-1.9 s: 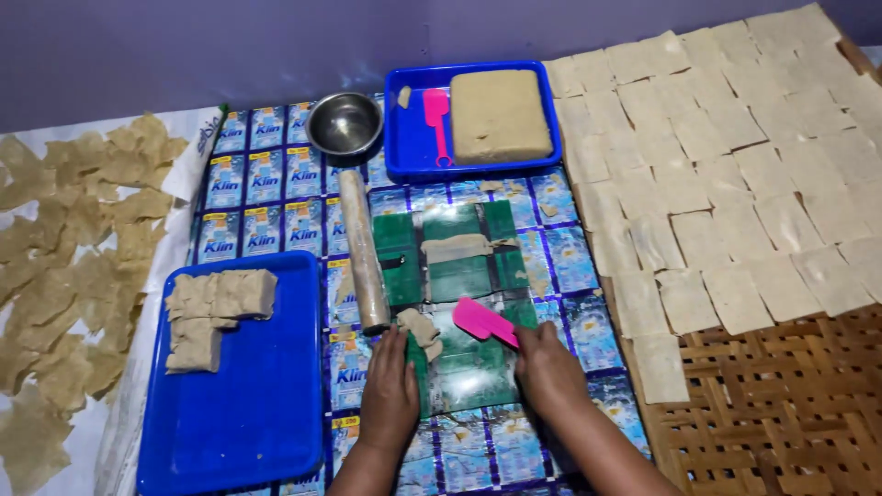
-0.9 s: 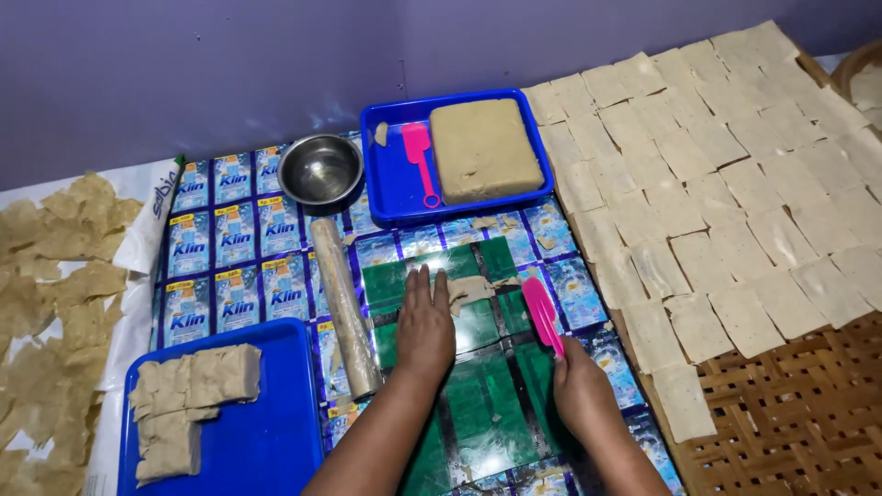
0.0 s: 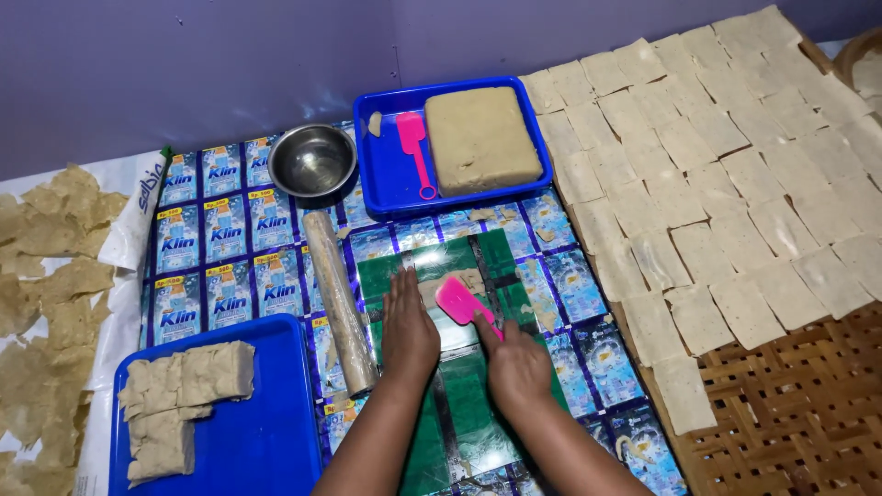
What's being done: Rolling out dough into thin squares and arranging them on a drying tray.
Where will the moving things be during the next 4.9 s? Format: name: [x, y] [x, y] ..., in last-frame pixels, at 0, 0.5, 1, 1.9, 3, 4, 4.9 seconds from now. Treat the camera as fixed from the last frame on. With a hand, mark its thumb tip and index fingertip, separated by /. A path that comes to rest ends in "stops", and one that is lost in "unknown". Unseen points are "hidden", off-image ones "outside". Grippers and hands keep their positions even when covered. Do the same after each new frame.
pink plastic spatula: [477, 316] [523, 269] [498, 278] [506, 298] [577, 309] stops
wooden rolling pin: [339, 303] [339, 303] [339, 303] [339, 303] [442, 291] [439, 311] [440, 318]
thin piece of dough: [436, 291] [458, 280] [454, 286] [447, 306] stops
left hand: [420, 309]/[411, 270] [434, 290]/[434, 265] [451, 295]/[446, 271] [411, 327]/[411, 295] [405, 281]/[399, 281] [390, 293]/[379, 270] [390, 291]/[371, 256]
right hand: [501, 344]/[482, 310] [541, 279]/[527, 268] [530, 282]/[506, 275] [544, 325]/[512, 298] [474, 257]/[489, 266] [474, 279]/[473, 243] [475, 259]/[472, 219]

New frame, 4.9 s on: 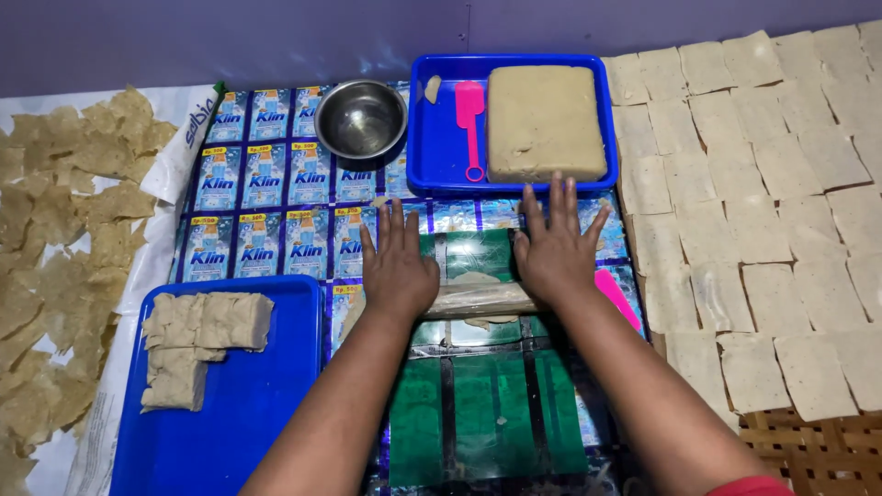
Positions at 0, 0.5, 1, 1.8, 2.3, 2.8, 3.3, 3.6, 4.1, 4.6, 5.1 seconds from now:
wooden rolling pin: [471, 299] [469, 315] [497, 320] [466, 321] [464, 312] [469, 328] [466, 320] [461, 321] [454, 306] [469, 345] [490, 292]
left hand: [424, 264]/[412, 226] [431, 281]/[423, 245] [508, 260]/[499, 220] [426, 291]/[415, 253] [426, 275]/[415, 242] [428, 311]/[412, 276] [423, 303]/[406, 269] [419, 300]/[404, 266] [410, 287]/[391, 251] [433, 367]/[419, 331] [458, 266]/[444, 235]
right hand: [518, 247]/[522, 203] [501, 315]/[503, 267] [507, 372]/[542, 330] [499, 291]/[500, 258] [497, 278]/[492, 240] [502, 311]/[510, 268] [496, 297]/[509, 257] [489, 293]/[498, 253] [481, 274]/[482, 238] [514, 362]/[506, 322] [523, 268]/[535, 232]

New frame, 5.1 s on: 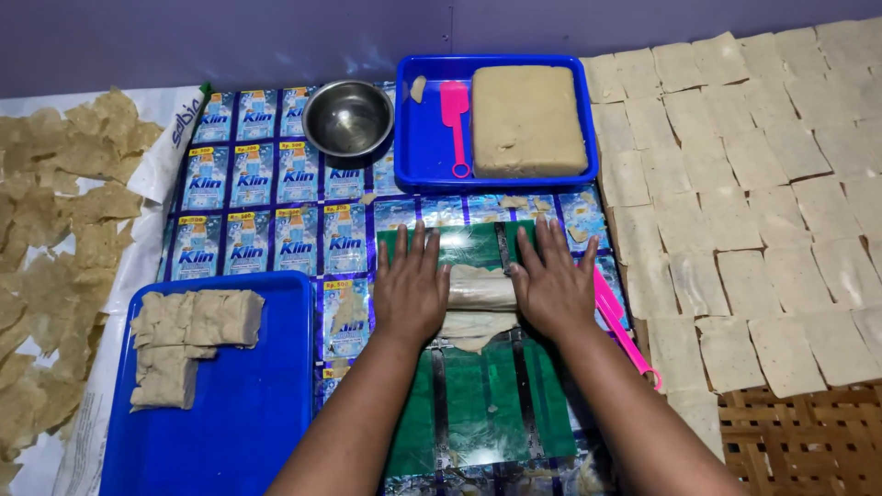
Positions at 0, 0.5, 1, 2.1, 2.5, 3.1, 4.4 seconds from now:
pink plastic spatula: [616, 317] [616, 317] [616, 317] [526, 342] [523, 294] [568, 281] [476, 394]
wooden rolling pin: [481, 292] [481, 302] [497, 332] [392, 278] stops
left hand: [450, 266]/[436, 236] [449, 286]/[434, 248] [451, 357]/[435, 316] [407, 347]/[382, 315] stops
right hand: [514, 267]/[525, 232] [514, 284]/[523, 246] [595, 333]/[596, 302] [525, 356]/[540, 350] [525, 305]/[537, 308] [566, 287]/[577, 278] [481, 392]/[495, 383]

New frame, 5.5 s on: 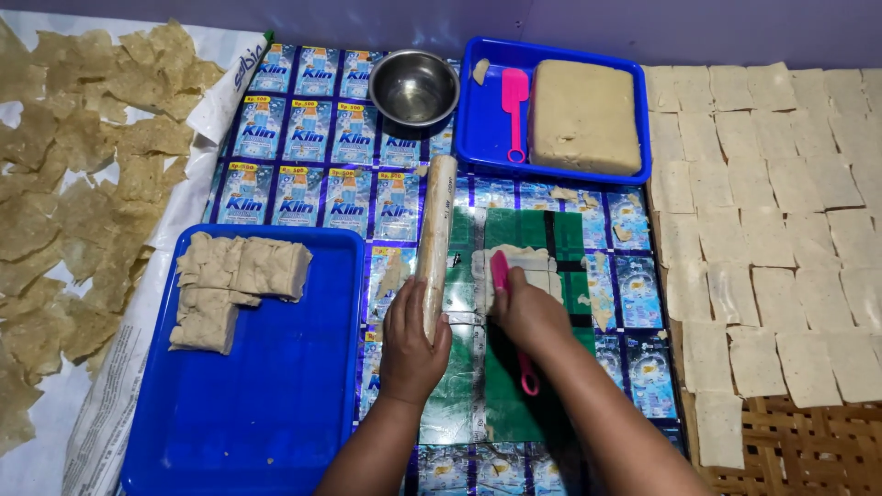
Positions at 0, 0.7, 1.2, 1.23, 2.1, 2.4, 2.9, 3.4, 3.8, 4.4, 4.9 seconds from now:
pink plastic spatula: [506, 292] [588, 309] [543, 306] [540, 306] [581, 346] [583, 308] [579, 304] [541, 360] [566, 328] [558, 320] [555, 308]
left hand: [441, 317]/[425, 283] [440, 319]/[425, 286] [438, 317]/[421, 284] [438, 317]/[421, 284] [437, 321]/[417, 286] [437, 321]/[421, 286] [437, 321]/[420, 288] [437, 322]/[418, 285] [440, 329]/[423, 294] [497, 299]/[504, 284] [495, 278]/[503, 281]
right hand: [502, 295]/[514, 289] [596, 317]/[591, 314] [551, 313]/[548, 312] [546, 313]/[543, 312] [596, 369]/[572, 337] [583, 324]/[570, 300] [573, 304]/[569, 310] [541, 364]/[540, 371] [561, 338]/[560, 359] [547, 328]/[541, 345] [556, 350]/[566, 315]

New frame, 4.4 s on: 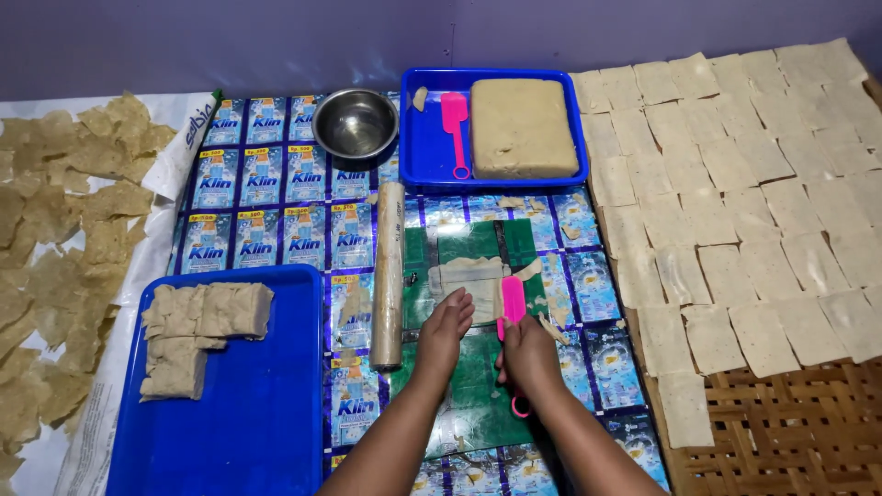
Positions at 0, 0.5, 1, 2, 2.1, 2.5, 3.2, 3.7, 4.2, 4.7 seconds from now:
pink plastic spatula: [515, 317] [511, 306] [542, 315] [571, 337] [571, 337] [571, 337] [571, 337] [571, 337] [571, 337] [547, 344]
thin piece of dough: [473, 293] [472, 292] [449, 290] [727, 422] [737, 423] [744, 406] [748, 402] [764, 413] stops
left hand: [454, 303]/[462, 288] [453, 284]/[464, 287] [431, 282]/[436, 273] [706, 379]/[715, 379] [714, 379]/[726, 380] [738, 375]/[752, 371] [744, 377]/[745, 374] [745, 370]/[750, 345] [550, 414]/[556, 376] [490, 426]/[481, 393]
right hand: [506, 326]/[504, 344] [517, 346]/[522, 311] [512, 328]/[508, 315] [814, 474]/[756, 441] [825, 477]/[764, 440] [805, 455]/[764, 429] [810, 451]/[761, 424] [825, 491]/[790, 458] [579, 418]/[594, 394] [579, 385]/[587, 369]

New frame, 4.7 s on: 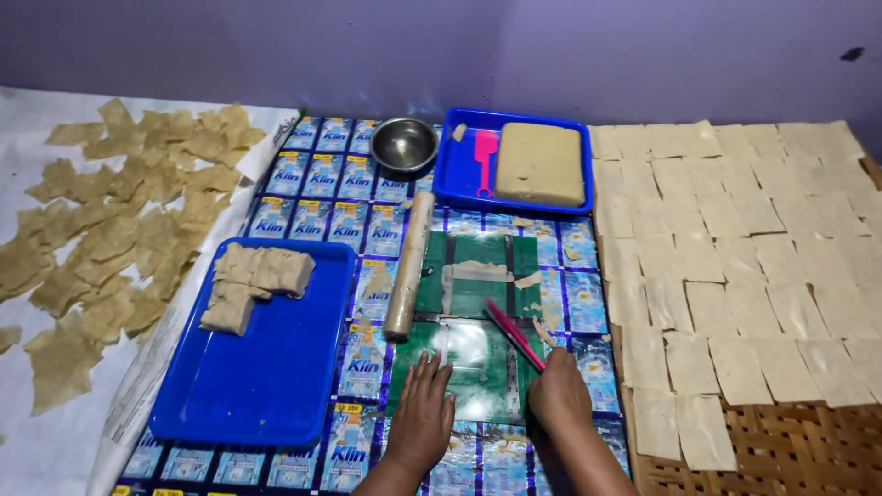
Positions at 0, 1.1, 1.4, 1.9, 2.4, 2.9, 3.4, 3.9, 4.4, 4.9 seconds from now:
pink plastic spatula: [515, 336] [331, 296] [317, 283] [290, 279] [316, 290] [319, 293] [373, 298] [506, 282] [549, 282] [545, 276]
small thick dough block: [284, 270] [284, 270] [284, 270] [274, 257] [292, 264] [290, 261] [337, 257] [468, 265] [474, 243] [467, 245]
left hand: [452, 397]/[448, 366] [278, 274]/[262, 244] [282, 273]/[278, 248] [265, 273]/[255, 239] [291, 278]/[259, 245] [298, 279]/[266, 241] [351, 281]/[316, 223] [459, 268]/[447, 247] [470, 243]/[453, 230] [440, 259]/[421, 230]
right hand: [541, 379]/[551, 367] [354, 307]/[356, 316] [331, 304]/[333, 301] [299, 298]/[307, 296] [317, 308]/[325, 307] [321, 310]/[324, 309] [371, 310]/[379, 309] [508, 310]/[516, 309] [554, 311]/[562, 312] [553, 305]/[566, 286]

